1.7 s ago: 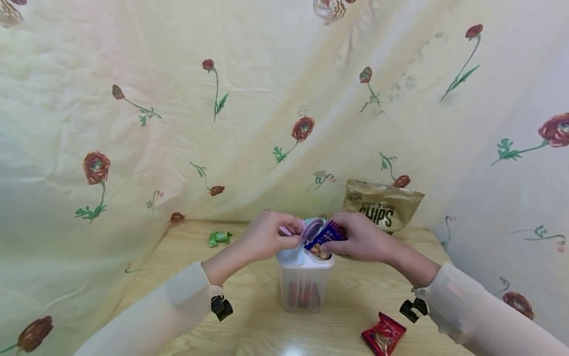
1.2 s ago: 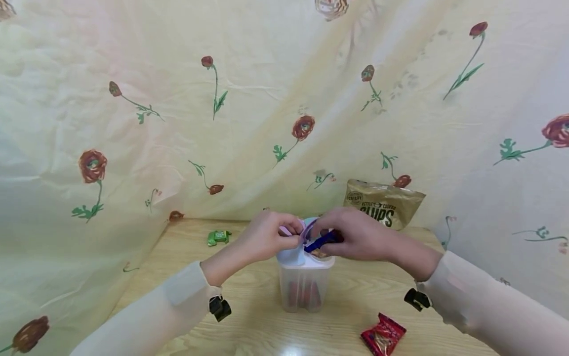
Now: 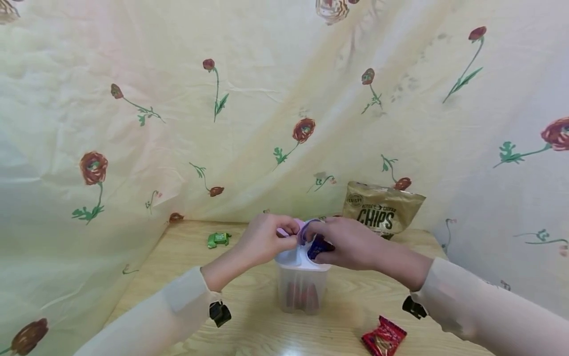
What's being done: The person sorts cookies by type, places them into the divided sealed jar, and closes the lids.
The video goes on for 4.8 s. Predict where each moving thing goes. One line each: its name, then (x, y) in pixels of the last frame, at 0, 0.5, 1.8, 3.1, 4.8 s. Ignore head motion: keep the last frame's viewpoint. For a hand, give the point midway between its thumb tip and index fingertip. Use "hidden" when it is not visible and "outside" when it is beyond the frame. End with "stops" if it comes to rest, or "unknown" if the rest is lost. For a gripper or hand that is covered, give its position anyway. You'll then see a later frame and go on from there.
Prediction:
blue cookie packet: (319, 248) (321, 252) (307, 288) hidden hidden
right hand: (320, 253) (338, 247) (326, 255) (399, 280) (399, 329)

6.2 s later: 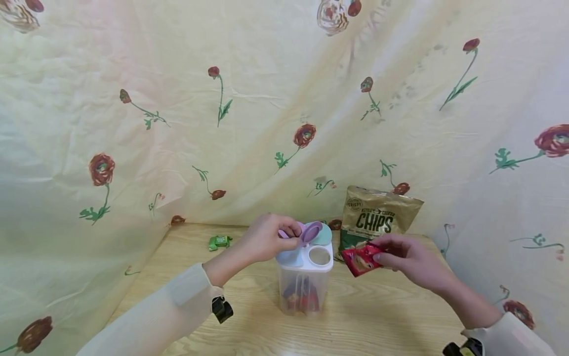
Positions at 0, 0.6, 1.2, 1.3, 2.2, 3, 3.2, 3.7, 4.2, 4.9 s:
red cookie packet: (363, 258) (330, 245) (322, 249) (322, 249) (319, 252) (318, 255) (316, 256) (307, 287) hidden hidden
right hand: (381, 252) (349, 239) (338, 247) (337, 248) (328, 254) (331, 253) (331, 258) (330, 250) (333, 219) (331, 227)

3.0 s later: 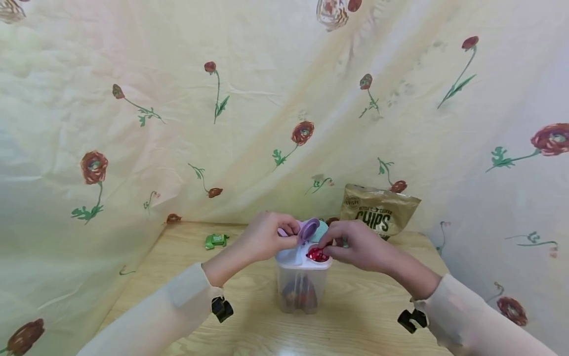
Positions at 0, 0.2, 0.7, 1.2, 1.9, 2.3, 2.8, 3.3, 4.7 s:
red cookie packet: (317, 254) (315, 255) (306, 286) hidden hidden hidden hidden hidden hidden
left hand: (308, 239) (308, 239) (308, 239) (309, 240) (304, 237) (293, 235) stops
right hand: (330, 251) (330, 256) (329, 249) (332, 217) (330, 225) (333, 231) (338, 242) (337, 248) (330, 233)

